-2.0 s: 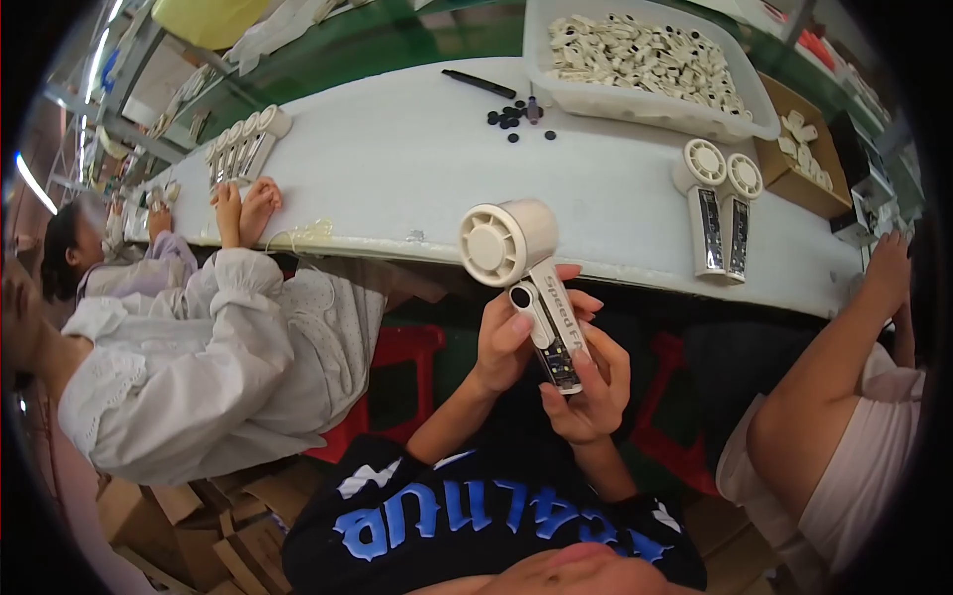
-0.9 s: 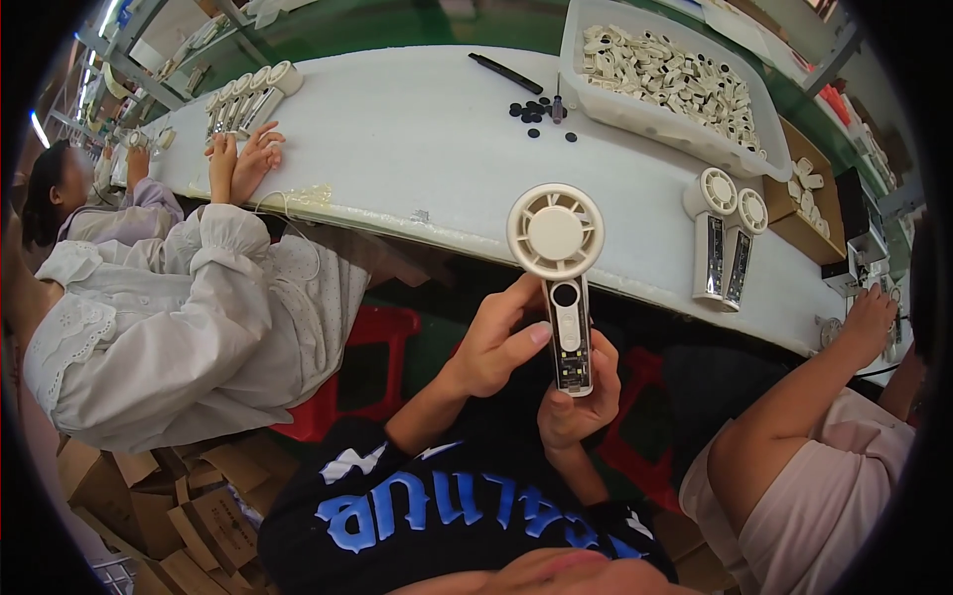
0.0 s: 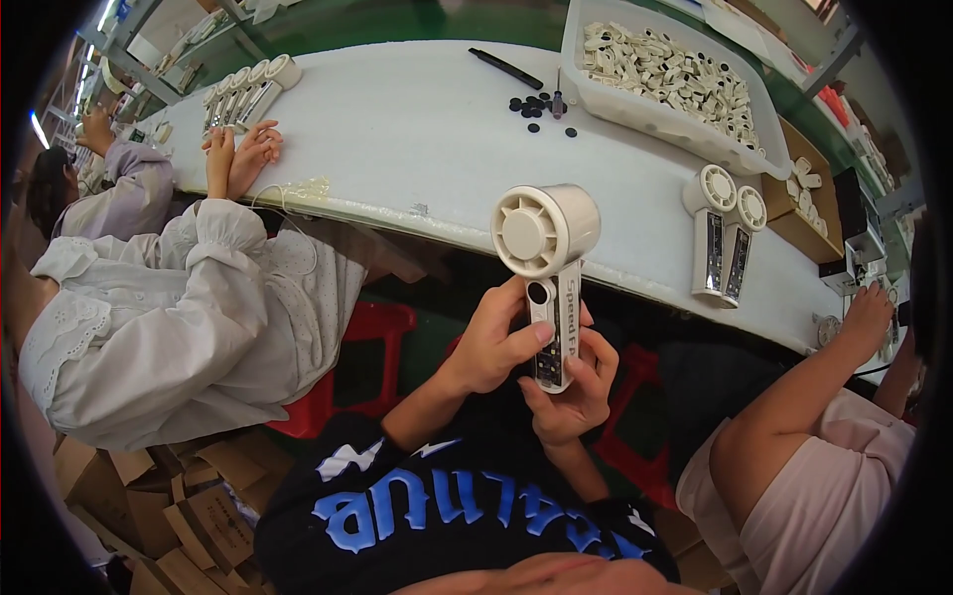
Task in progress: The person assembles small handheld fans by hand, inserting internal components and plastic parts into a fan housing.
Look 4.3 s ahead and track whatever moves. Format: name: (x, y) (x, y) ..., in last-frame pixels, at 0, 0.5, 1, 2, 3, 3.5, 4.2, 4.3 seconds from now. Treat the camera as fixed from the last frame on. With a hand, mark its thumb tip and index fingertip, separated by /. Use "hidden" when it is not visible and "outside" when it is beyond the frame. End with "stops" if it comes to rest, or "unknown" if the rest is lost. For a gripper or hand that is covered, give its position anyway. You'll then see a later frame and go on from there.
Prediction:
white handheld fan: (549, 278) (383, 138) (273, 128) (273, 128) (273, 128) (273, 128) hidden hidden
white handheld fan: (710, 229) (710, 229) (705, 208) (589, 194) (587, 200) (585, 195) stops
white switch cover with black button: hidden hidden hidden (602, 39) (652, 234) (608, 215) stops
left hand: (550, 327)/(574, 268) (417, 155)/(396, 138) (572, 189)/(568, 149) (595, 174)/(573, 138) (576, 167)/(564, 138) (577, 169)/(567, 141) (581, 171)/(568, 138) (585, 169)/(571, 137)
right hand: (511, 384)/(564, 359) (682, 302)/(714, 288) (689, 251)/(714, 250) (604, 52)/(611, 38) (638, 237)/(651, 220) (603, 232)/(619, 213) (593, 224)/(609, 209) (603, 230)/(617, 217)

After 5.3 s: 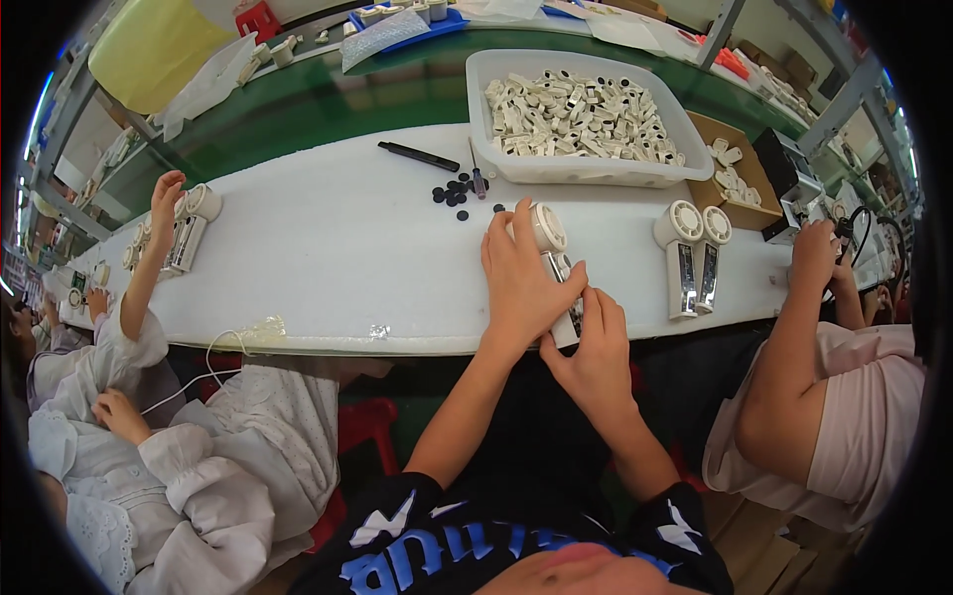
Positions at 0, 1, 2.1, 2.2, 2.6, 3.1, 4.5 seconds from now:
white handheld fan: (555, 271) (547, 262) (516, 299) (518, 294) (481, 274) (320, 240) (195, 264)
white handheld fan: (681, 257) (681, 257) (681, 257) (681, 257) (681, 257) (669, 240) (550, 291)
white switch cover with black button: (564, 271) hidden (519, 317) (521, 311) hidden hidden hidden
left hand: (571, 267)/(522, 203) (557, 266)/(524, 205) (519, 327)/(474, 259) (521, 320)/(475, 250) (529, 301)/(465, 248) (360, 242)/(318, 221) (538, 262)/(527, 225)
right hand: (548, 333)/(581, 284) (535, 324)/(557, 289) (540, 335)/(551, 292) (540, 329)/(553, 285) (499, 340)/(520, 285) (654, 260)/(688, 229) (582, 301)/(592, 280)

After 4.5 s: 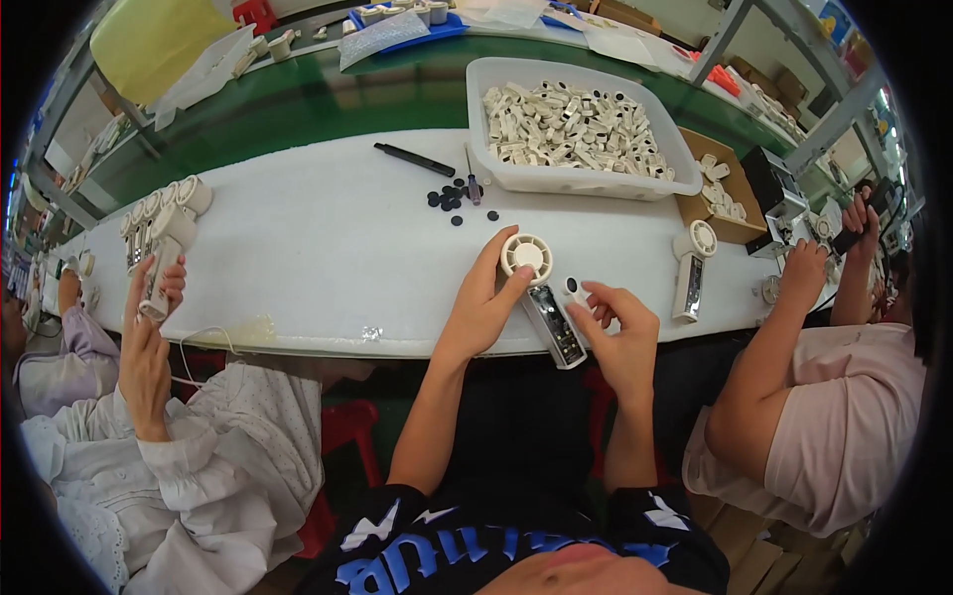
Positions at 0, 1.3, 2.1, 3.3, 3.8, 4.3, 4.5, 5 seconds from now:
white handheld fan: (541, 297) (543, 287) (557, 275) (524, 304) (525, 312) (422, 286) (282, 259) (191, 262)
white handheld fan: (691, 269) (691, 269) (691, 269) (691, 269) (691, 269) (691, 269) (692, 265) (504, 293)
white switch cover with black button: (576, 293) (563, 300) hidden (534, 315) (533, 335) (348, 287) (288, 269) (284, 283)
left hand: (529, 270)/(518, 232) (550, 277)/(521, 235) (570, 261)/(537, 227) (527, 321)/(486, 255) (521, 344)/(481, 308) (448, 303)/(398, 242) (308, 264)/(272, 237) (517, 263)/(483, 228)
right hand: (570, 308)/(580, 288) (555, 332)/(576, 299) (547, 328)/(569, 297) (537, 336)/(553, 297) (537, 350)/(546, 306) (556, 334)/(592, 283) (684, 285)/(703, 280) (573, 169)/(571, 158)

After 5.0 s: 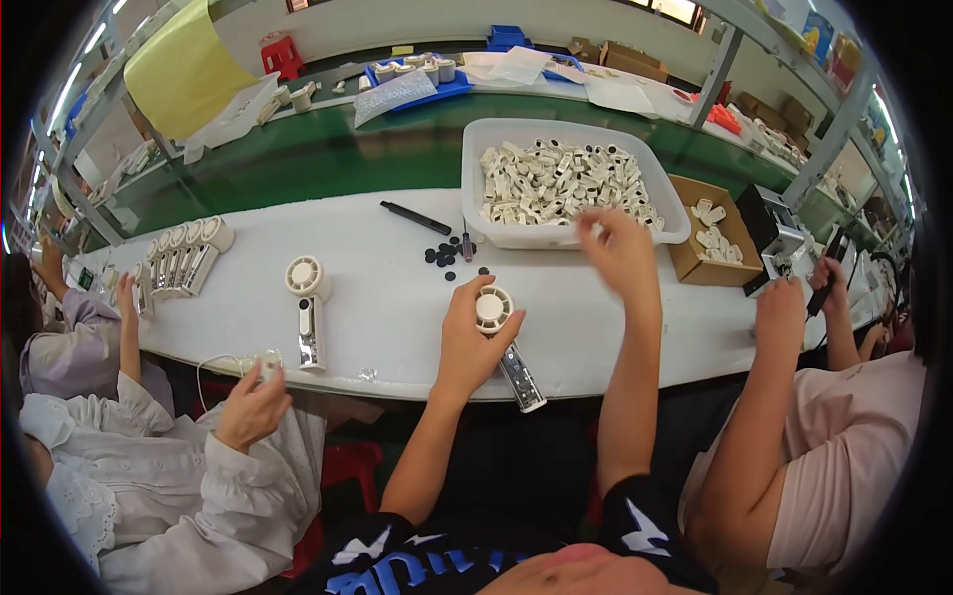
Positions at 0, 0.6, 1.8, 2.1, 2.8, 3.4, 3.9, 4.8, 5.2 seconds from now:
white handheld fan: (506, 344) (518, 346) (532, 341) (548, 345) (550, 342) (553, 343) (548, 343) (504, 344) (505, 353)
white switch cover with black button: hidden (604, 263) (542, 348) (560, 351) (555, 341) (556, 341) (552, 342) (518, 365) (512, 370)
left hand: (519, 316)/(491, 282) (514, 313)/(504, 282) (527, 318)/(517, 280) (561, 318)/(536, 274) (563, 338)/(535, 276) (563, 337)/(541, 276) (559, 336)/(534, 276) (510, 367)/(478, 304) (509, 375)/(482, 322)
right hand: (579, 228)/(578, 216) (598, 271)/(618, 259) (537, 368)/(552, 343) (536, 398)/(572, 357) (535, 393)/(557, 350) (535, 393)/(565, 359) (537, 391)/(562, 355) (536, 382)/(544, 347) (525, 387)/(540, 345)

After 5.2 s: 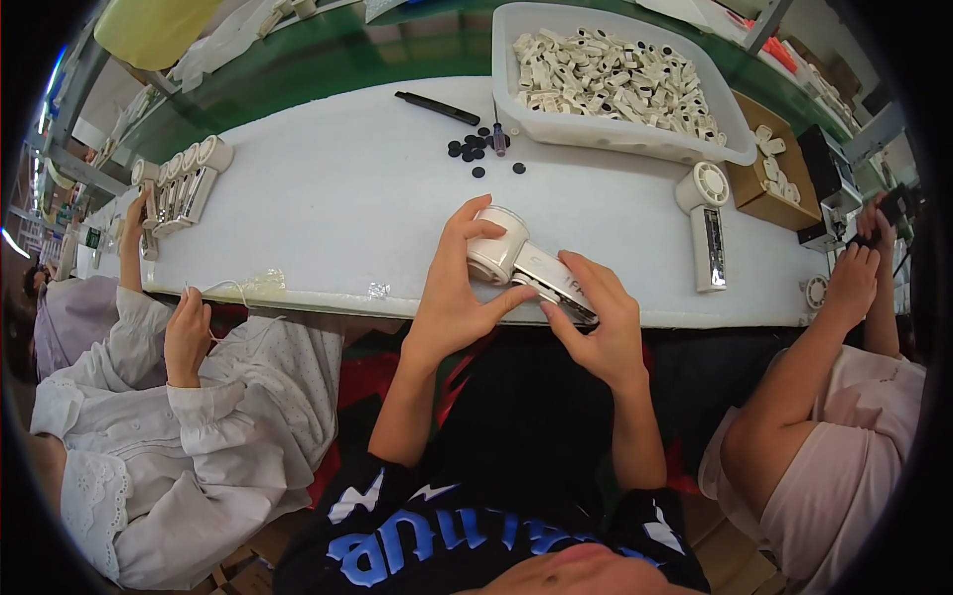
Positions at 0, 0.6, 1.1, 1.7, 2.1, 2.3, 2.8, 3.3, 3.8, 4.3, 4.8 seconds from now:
white handheld fan: (526, 266) (537, 250) (523, 242) (546, 224) (551, 223) (552, 228) (551, 229) (547, 232) (523, 234) (194, 219) (194, 219)
white handheld fan: (707, 223) (707, 223) (707, 223) (707, 223) (707, 223) (707, 223) (707, 223) (707, 223) (707, 223) (623, 195) (568, 226)
white switch cover with black button: (533, 287) (543, 270) (541, 272) hidden hidden hidden hidden hidden hidden (362, 178) (362, 178)
left hand: (530, 292)/(498, 230) (534, 279)/(519, 205) (536, 277)/(517, 211) (565, 207)/(503, 195) (541, 259)/(560, 214) (541, 262)/(564, 216) (533, 261)/(561, 222) (537, 261)/(560, 233) (499, 241)/(514, 214) (496, 190)/(459, 127) (573, 208)/(532, 154)
right hand: (548, 306)/(566, 258) (555, 292)/(569, 245) (549, 289)/(566, 245) (566, 269)/(591, 241) (564, 264)/(593, 237) (565, 267)/(592, 241) (564, 272)/(587, 244) (560, 279)/(578, 242) (582, 271)/(609, 239) (616, 240)/(640, 218) (607, 81)/(607, 74)

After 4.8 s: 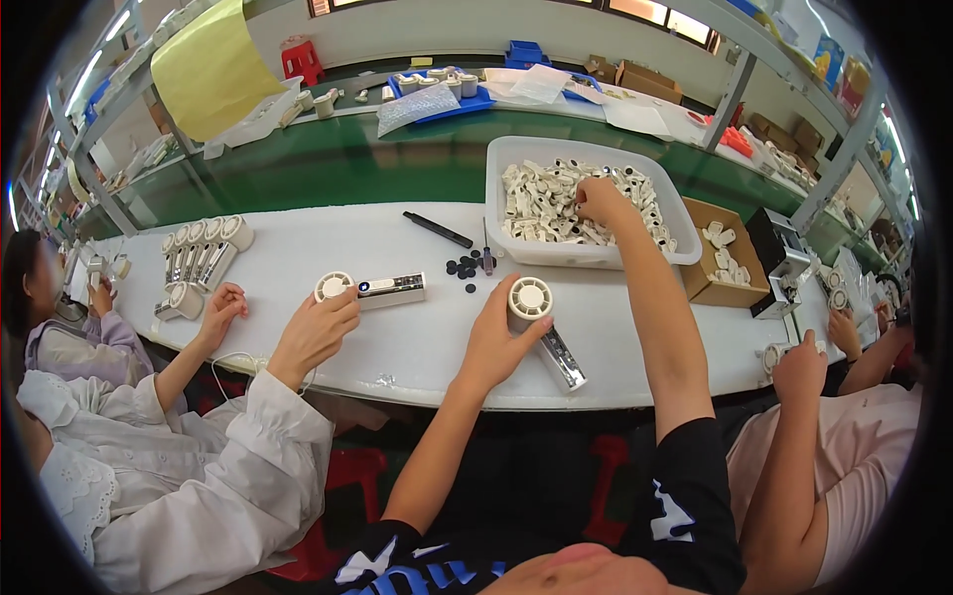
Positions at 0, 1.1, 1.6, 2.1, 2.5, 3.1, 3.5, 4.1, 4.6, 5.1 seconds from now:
white handheld fan: (542, 330) (541, 331) (550, 331) (557, 325) (549, 326) (547, 326) (506, 350) (339, 303) (309, 309) (309, 309)
white handheld fan: hidden hidden hidden (647, 316) (647, 316) (647, 316) (647, 316) (661, 314) (531, 345) (527, 345)
white switch cover with black button: (582, 205) (552, 339) (559, 332) (563, 327) hidden hidden hidden (340, 302) (309, 312) (309, 312)
left hand: (546, 315)/(513, 271) (531, 314)/(515, 284) (564, 319)/(524, 274) (573, 323)/(529, 273) (562, 321)/(523, 273) (556, 321)/(525, 271) (514, 366)/(465, 292) (350, 292)/(321, 268) (520, 304)/(511, 284) (521, 310)/(515, 294)
right hand: (576, 202)/(577, 195) (555, 353)/(564, 336) (558, 375)/(576, 337) (553, 373)/(572, 337) (543, 366)/(559, 333) (549, 357)/(568, 331) (518, 386)/(542, 354) (647, 328)/(686, 311) (546, 270)/(562, 248) (571, 198)/(575, 191)

